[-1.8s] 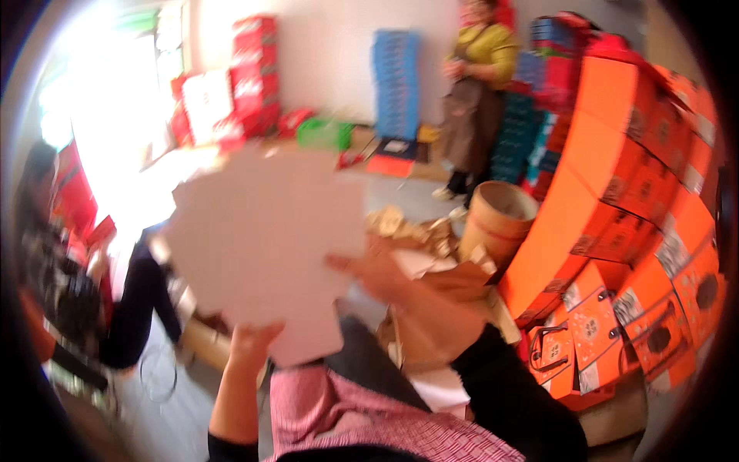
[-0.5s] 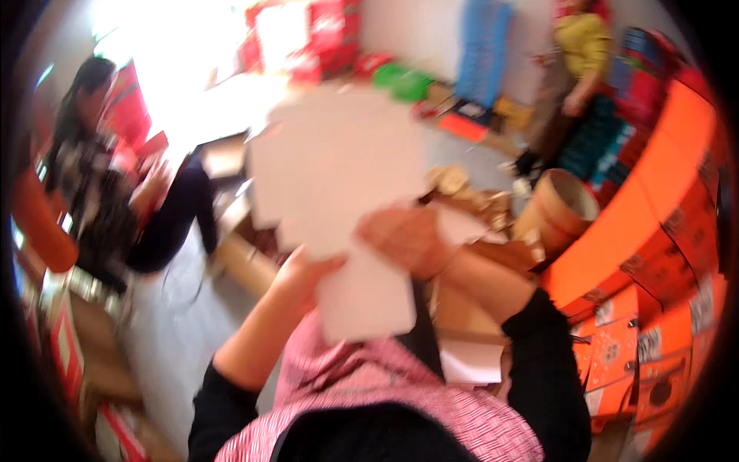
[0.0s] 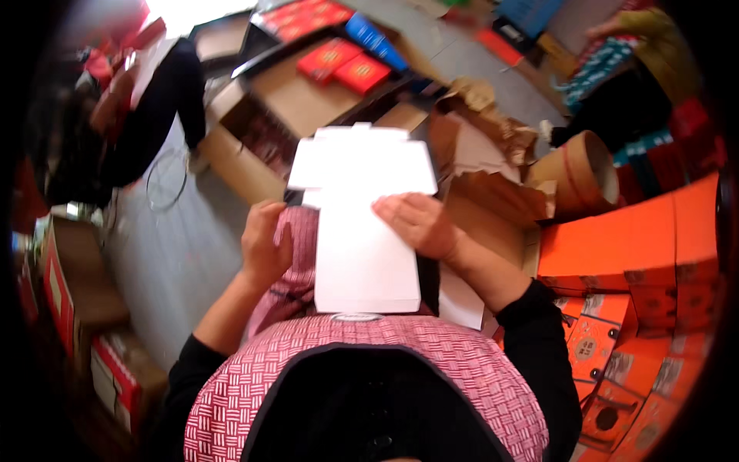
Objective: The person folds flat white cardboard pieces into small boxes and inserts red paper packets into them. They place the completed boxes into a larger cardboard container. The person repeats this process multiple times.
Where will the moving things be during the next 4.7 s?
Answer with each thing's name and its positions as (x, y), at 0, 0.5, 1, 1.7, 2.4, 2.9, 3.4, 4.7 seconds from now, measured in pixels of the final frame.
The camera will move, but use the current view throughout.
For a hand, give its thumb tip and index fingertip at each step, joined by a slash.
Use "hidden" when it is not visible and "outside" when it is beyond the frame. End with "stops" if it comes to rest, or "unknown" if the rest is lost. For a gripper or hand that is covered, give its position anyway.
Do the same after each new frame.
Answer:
stack of flat white box blanks: (364, 208) (317, 194) (306, 195) (304, 184) (292, 159) (301, 209) (302, 213) (309, 204)
left hand: (291, 219)/(290, 212) (296, 228)/(298, 212) (286, 216)/(285, 202) (285, 216)/(284, 206) (294, 214)/(293, 200) (310, 297)/(309, 289) (313, 307)/(312, 302) (297, 287)/(302, 294)
right hand: (388, 219)/(378, 207) (359, 208)/(344, 196) (339, 201)/(324, 188) (344, 197)/(339, 190) (340, 185)/(326, 135) (357, 279)/(346, 264) (356, 300)/(353, 291) (363, 302)/(361, 269)

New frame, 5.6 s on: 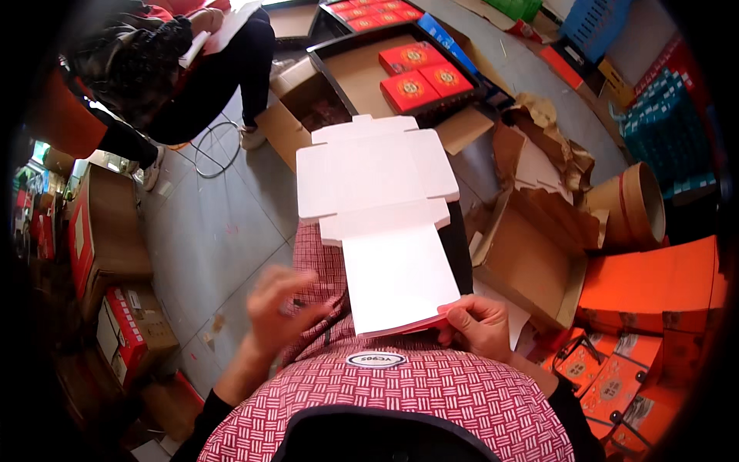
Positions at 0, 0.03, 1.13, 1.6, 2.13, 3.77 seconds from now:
stack of flat white box blanks: (383, 219) (387, 219) (387, 170) (383, 232) stops
left hand: (334, 311)/(321, 278) (330, 292)/(315, 259) (350, 216)/(354, 204) (347, 244)/(347, 241) (349, 242)/(343, 241) (337, 184)/(315, 168)
right hand: (448, 310)/(439, 310) (451, 310)/(441, 311) (419, 212)/(408, 189) (423, 176)/(400, 137) (392, 144)/(385, 130) (426, 188)/(443, 169)

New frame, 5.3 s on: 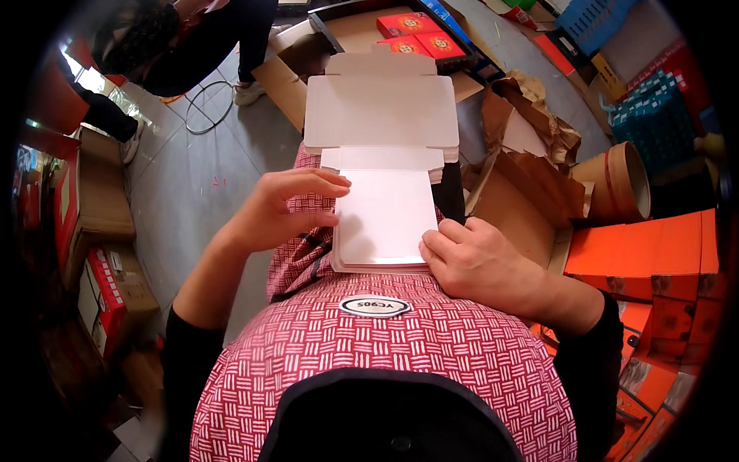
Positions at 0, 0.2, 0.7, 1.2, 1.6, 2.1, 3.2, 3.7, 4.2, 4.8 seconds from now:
stack of flat white box blanks: (382, 162) (383, 164) (379, 79) stops
red and white folding box: (382, 157) (382, 159) (382, 149) (384, 23) (405, 168) (397, 136) (386, 118) (373, 117) stops
left hand: (335, 221)/(346, 197) (328, 201)/(338, 187) (336, 240)/(355, 188) (344, 14)/outside (388, 154)/(394, 150) (387, 124)/(389, 125) (374, 130)/(368, 107) (365, 137)/(352, 115) (363, 136)/(349, 111) (362, 153)/(369, 125)
right hand: (449, 265)/(450, 258) (458, 261)/(460, 255) (457, 223)/(465, 218) (403, 210)/(394, 203) (442, 92)/(415, 108) (406, 99)/(389, 83) (406, 92)/(386, 85) (402, 107)/(379, 91) stops

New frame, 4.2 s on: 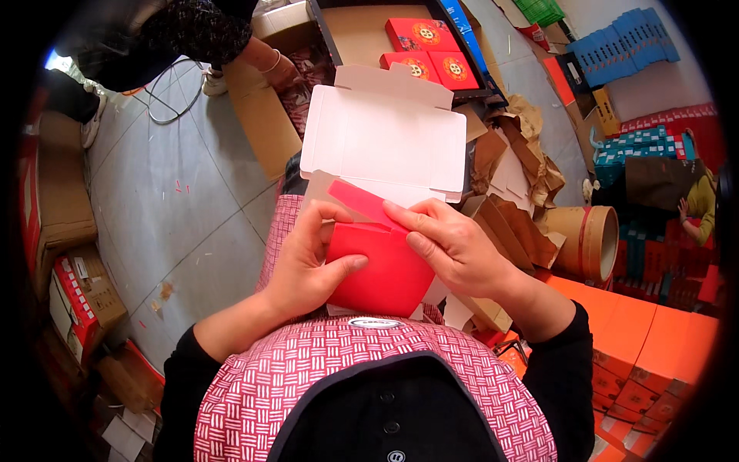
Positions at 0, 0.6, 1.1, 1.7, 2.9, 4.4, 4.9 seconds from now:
red and white folding box: (375, 256) (381, 262) (377, 262) (372, 265) (391, 264) (395, 232) (389, 239)
left hand: (363, 261)/(349, 223) (360, 281)/(372, 251) (358, 279)/(364, 243) (362, 280)/(355, 241) (377, 245)/(388, 227) (353, 205)/(358, 151) (355, 199)/(365, 180)
right hand: (414, 236)/(390, 205) (418, 247)/(392, 215) (406, 247)/(381, 215) (404, 250)/(378, 219) (437, 260)/(414, 239) (461, 203)/(452, 177) (438, 212)/(438, 185)

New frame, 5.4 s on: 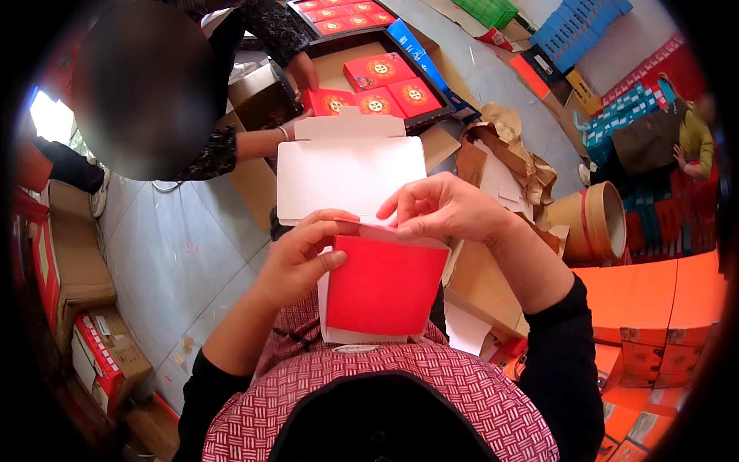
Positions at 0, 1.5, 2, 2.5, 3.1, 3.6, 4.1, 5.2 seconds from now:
red and white folding box: (383, 281) (367, 279) (374, 283) (364, 292) (361, 284) (188, 190) (208, 215) (348, 197)
red and white striped packet: hidden hidden hidden hidden hidden hidden (301, 182) (454, 198)
left hand: (346, 254)/(357, 229) (340, 246)/(343, 227) (379, 242)/(377, 223) (355, 266)/(354, 243) (341, 255)/(342, 236) (172, 210)/(211, 187) (170, 240)/(190, 221) (295, 191)/(329, 199)
right hand: (399, 229)/(398, 224) (401, 231)/(396, 227) (404, 246)/(402, 241) (395, 257)/(392, 241) (381, 247)/(376, 239) (411, 144)/(404, 144) (306, 197)/(309, 196) (488, 202)/(473, 181)

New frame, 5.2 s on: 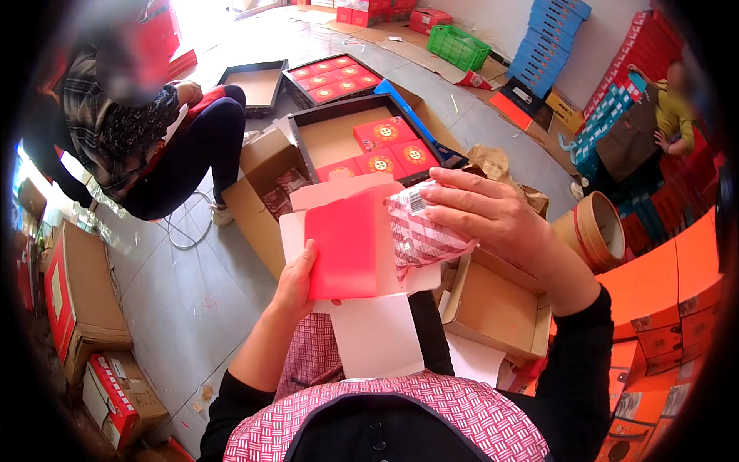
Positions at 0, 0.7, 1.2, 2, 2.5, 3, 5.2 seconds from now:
red and white folding box: (352, 245) (409, 271) (389, 333) (374, 322) (376, 327) (371, 332) (378, 345)
left hand: (308, 242)/(337, 248) (368, 327)/(359, 264) (356, 300)/(365, 286) (351, 303)/(356, 288) (354, 330)/(345, 300) (335, 314)/(332, 297) (333, 323)/(339, 298)
right hand: (455, 226)/(438, 212) (432, 293)/(463, 249) (433, 308)/(424, 291) (384, 291)/(368, 285) (389, 286)/(376, 278) (385, 304)/(371, 291) (410, 320)/(390, 312)

